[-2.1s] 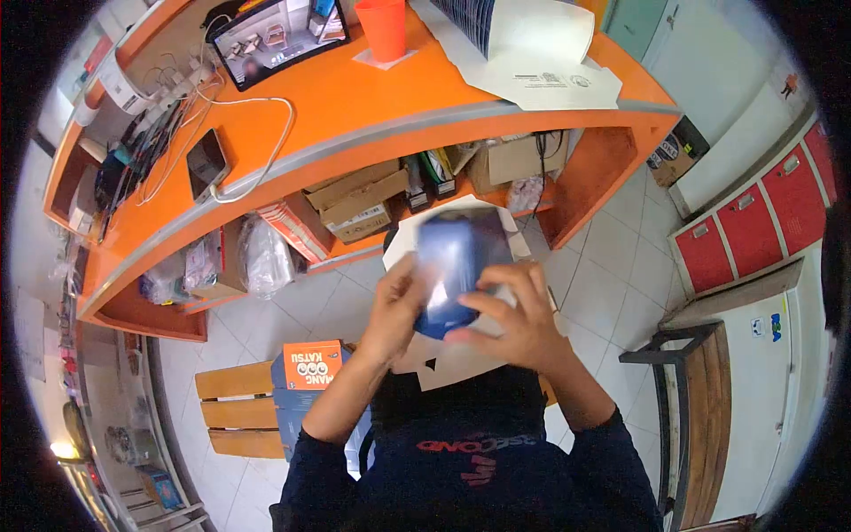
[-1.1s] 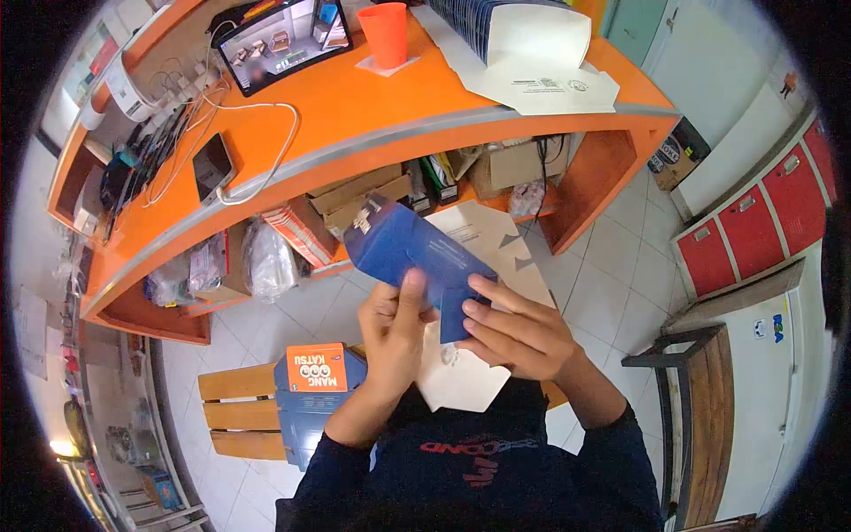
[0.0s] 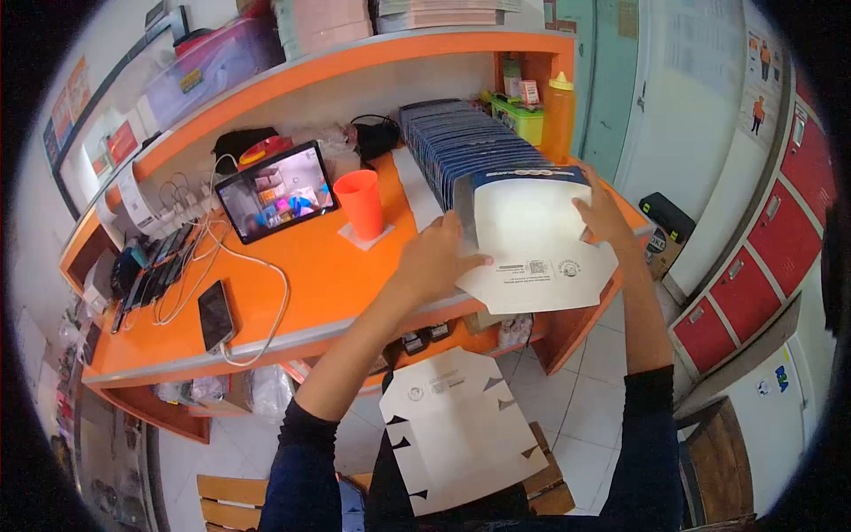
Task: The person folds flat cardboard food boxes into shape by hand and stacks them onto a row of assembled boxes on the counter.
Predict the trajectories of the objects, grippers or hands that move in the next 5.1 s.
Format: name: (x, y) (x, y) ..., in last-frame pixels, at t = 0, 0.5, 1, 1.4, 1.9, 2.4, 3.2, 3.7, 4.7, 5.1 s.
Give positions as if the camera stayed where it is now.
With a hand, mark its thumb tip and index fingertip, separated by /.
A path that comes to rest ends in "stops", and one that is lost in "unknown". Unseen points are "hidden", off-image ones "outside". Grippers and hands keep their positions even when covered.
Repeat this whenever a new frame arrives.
blue and white cardboard food box: (532, 237) (511, 237) (510, 240) (511, 238) (507, 237) (510, 241) (511, 229) (507, 233) (508, 225) (508, 225)
left hand: (485, 258)/(453, 232) (473, 236)/(456, 163) (471, 226)/(462, 166) (467, 219)/(461, 169) unknown
right hand: (580, 201)/(579, 165) (555, 201)/(560, 167) (560, 204)/(558, 176) (552, 188)/(552, 186) (551, 223)/(551, 209) (549, 233)/(550, 205) (556, 176)/(550, 148) (551, 167)/(540, 156) (506, 445)/(529, 413) (497, 467)/(516, 450)

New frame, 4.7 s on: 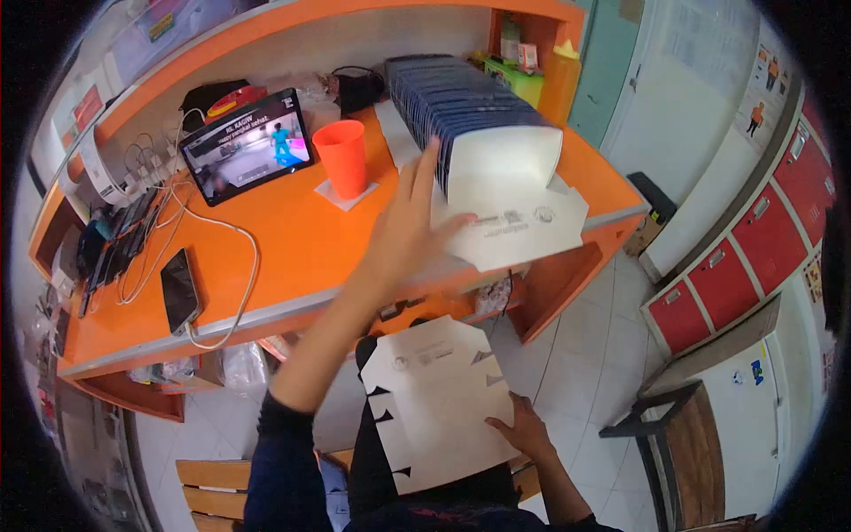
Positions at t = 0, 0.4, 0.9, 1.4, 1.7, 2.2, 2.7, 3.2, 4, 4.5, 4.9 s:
blue and white cardboard food box: (439, 403) (429, 408) (417, 414) (420, 412) (419, 412) (418, 411) (421, 414) (419, 416) (379, 467) (371, 434) (410, 421)
left hand: (470, 216)/(435, 142) (448, 464)/(439, 444) (480, 438)/(466, 436) (485, 438)/(466, 433) (494, 458)/(469, 434) (481, 451)/(469, 438) (467, 454)/(470, 444) (463, 437)/(465, 434) (388, 513)/(382, 487) (402, 505)/(399, 480) (400, 502)/(407, 502)
right hand: (493, 422)/(515, 388) (485, 445)/(503, 427) (488, 453)/(486, 442) (489, 446)/(486, 438) (493, 443)/(488, 436) (494, 441)/(493, 430) (472, 446)/(470, 435) (484, 439)/(489, 425) outside/(397, 506) (406, 517)/(395, 495) (456, 472)/(438, 447)

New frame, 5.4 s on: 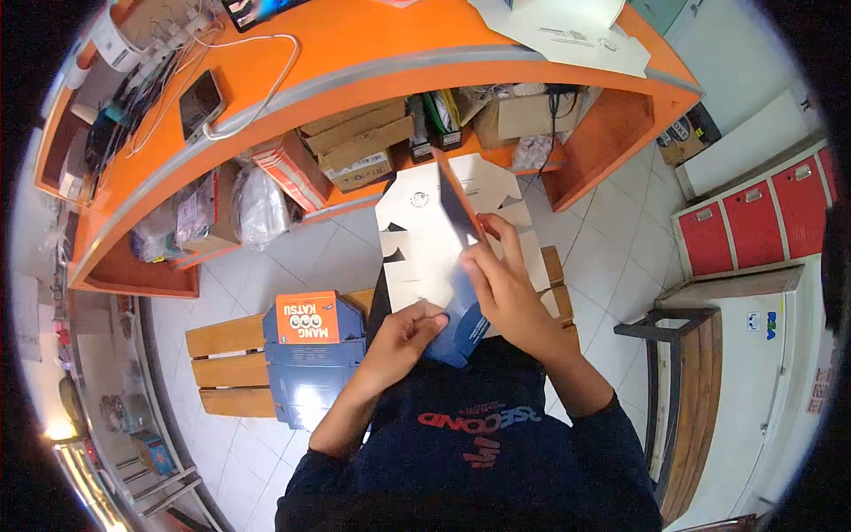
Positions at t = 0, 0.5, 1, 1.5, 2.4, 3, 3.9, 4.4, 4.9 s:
blue and white cardboard food box: (445, 266) (443, 271) (492, 218) (424, 215) (406, 218) (396, 213) (465, 180) (502, 142) (621, 55)
left hand: (443, 321)/(448, 321) (454, 306)/(434, 283) (430, 314)/(462, 287) (431, 275)/(424, 279) (446, 268)/(448, 258) (340, 209)/(361, 191) (451, 163)/(469, 182) (571, 205)/(558, 206) (621, 47)/(589, 7)
right hand: (469, 269)/(467, 259) (470, 293)/(470, 285) (585, 183)/(571, 172) (499, 252)/(509, 239) (454, 250)/(447, 237) (412, 298)/(432, 272) (501, 254)/(510, 232) (567, 202)/(607, 148) (672, 40)/(686, 18)

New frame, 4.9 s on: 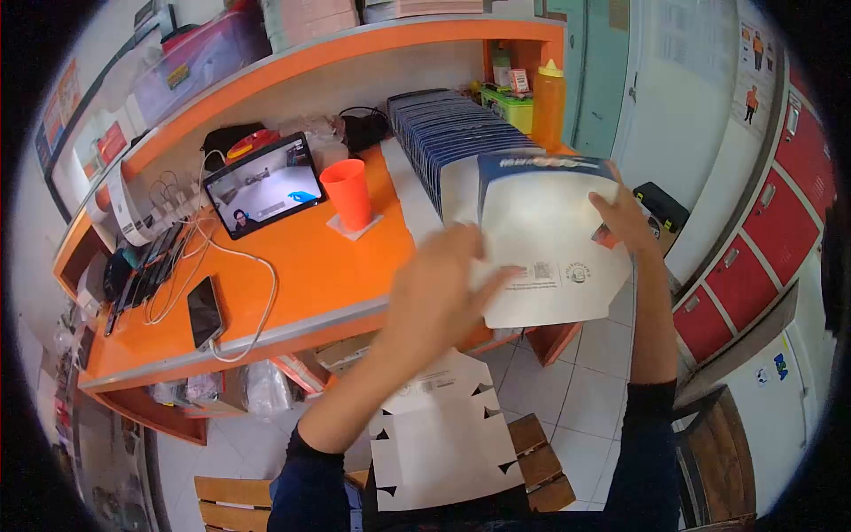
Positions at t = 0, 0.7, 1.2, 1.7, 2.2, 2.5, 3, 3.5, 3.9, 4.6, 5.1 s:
blue and white cardboard food box: (548, 237) (504, 222) (500, 225) (501, 224) (495, 224) (494, 227) (496, 226) (496, 227) (498, 225) (495, 229) (493, 231)
left hand: (512, 284)/(479, 252) (455, 216)/(447, 154) (453, 213)/(446, 160) (454, 213)/(436, 157) (451, 243)/(420, 161) (452, 243)/(418, 160) (454, 241)/(418, 159) (449, 237)/(418, 159) (434, 226)/(414, 162) (443, 237)/(415, 167) (443, 227)/(417, 188)
right hand: (593, 196)/(604, 157) (543, 186)/(549, 157) (545, 175)/(548, 180) (536, 186)/(542, 182) (540, 213)/(542, 197) (535, 221)/(543, 209) (542, 208)/(541, 205) (529, 220)/(539, 209) (538, 211)/(538, 209) (534, 229)/(537, 202) (534, 217)/(544, 206)

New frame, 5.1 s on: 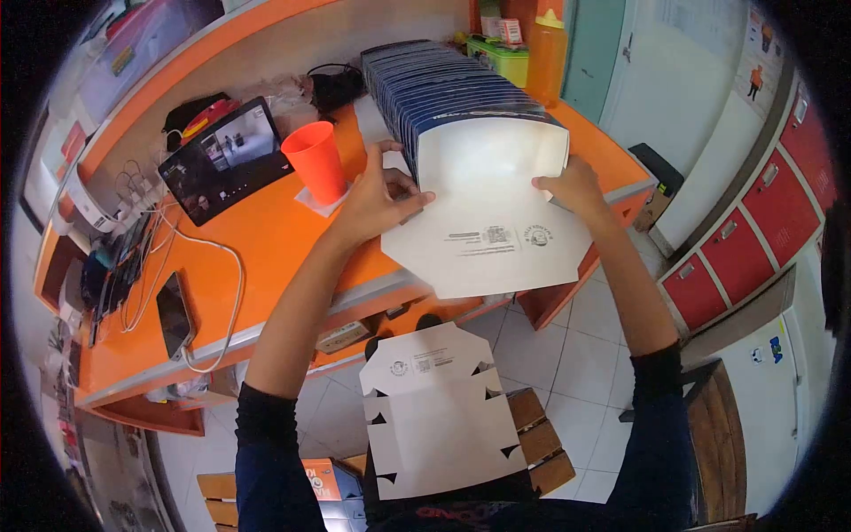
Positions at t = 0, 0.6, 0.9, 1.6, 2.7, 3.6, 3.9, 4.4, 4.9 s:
left hand: (431, 198)/(398, 152) (414, 191)/(399, 176) (412, 185)/(398, 179) (420, 179)/(405, 177) (431, 184)/(385, 146) (431, 149)/(413, 111) (432, 148)/(415, 111) (479, 93)/(471, 94) (514, 108)/(510, 103)
right hand: (535, 182)/(546, 169) (540, 190)/(538, 174) (538, 193)/(534, 177) (532, 201)/(531, 183) (534, 176)/(546, 134) (547, 149)/(543, 118) (550, 156)/(543, 122) (539, 138)/(544, 118) (545, 149)/(545, 119)

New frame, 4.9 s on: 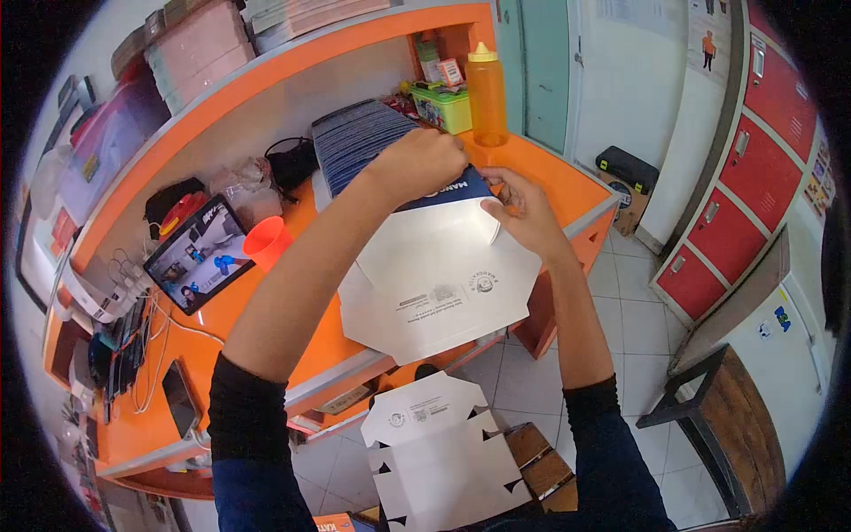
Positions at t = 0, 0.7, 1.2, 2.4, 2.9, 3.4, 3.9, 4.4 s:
blue and white cardboard food box: (436, 263) (428, 259) (428, 257) (418, 259) (419, 262) (429, 252) stops
left hand: (444, 170)/(440, 166) (450, 145)/(444, 128) (355, 230)/(351, 202) (372, 255)/(329, 203) (374, 256)/(345, 221) (490, 232)/(473, 192) (373, 289)/(347, 269) (383, 281)/(359, 280)
right hand: (483, 205)/(478, 173) (473, 196)/(477, 176) (474, 178)/(460, 160) (463, 196)/(475, 190) (471, 179)/(479, 176) (481, 183)/(480, 166) (481, 237)/(478, 203) (477, 230)/(482, 208)

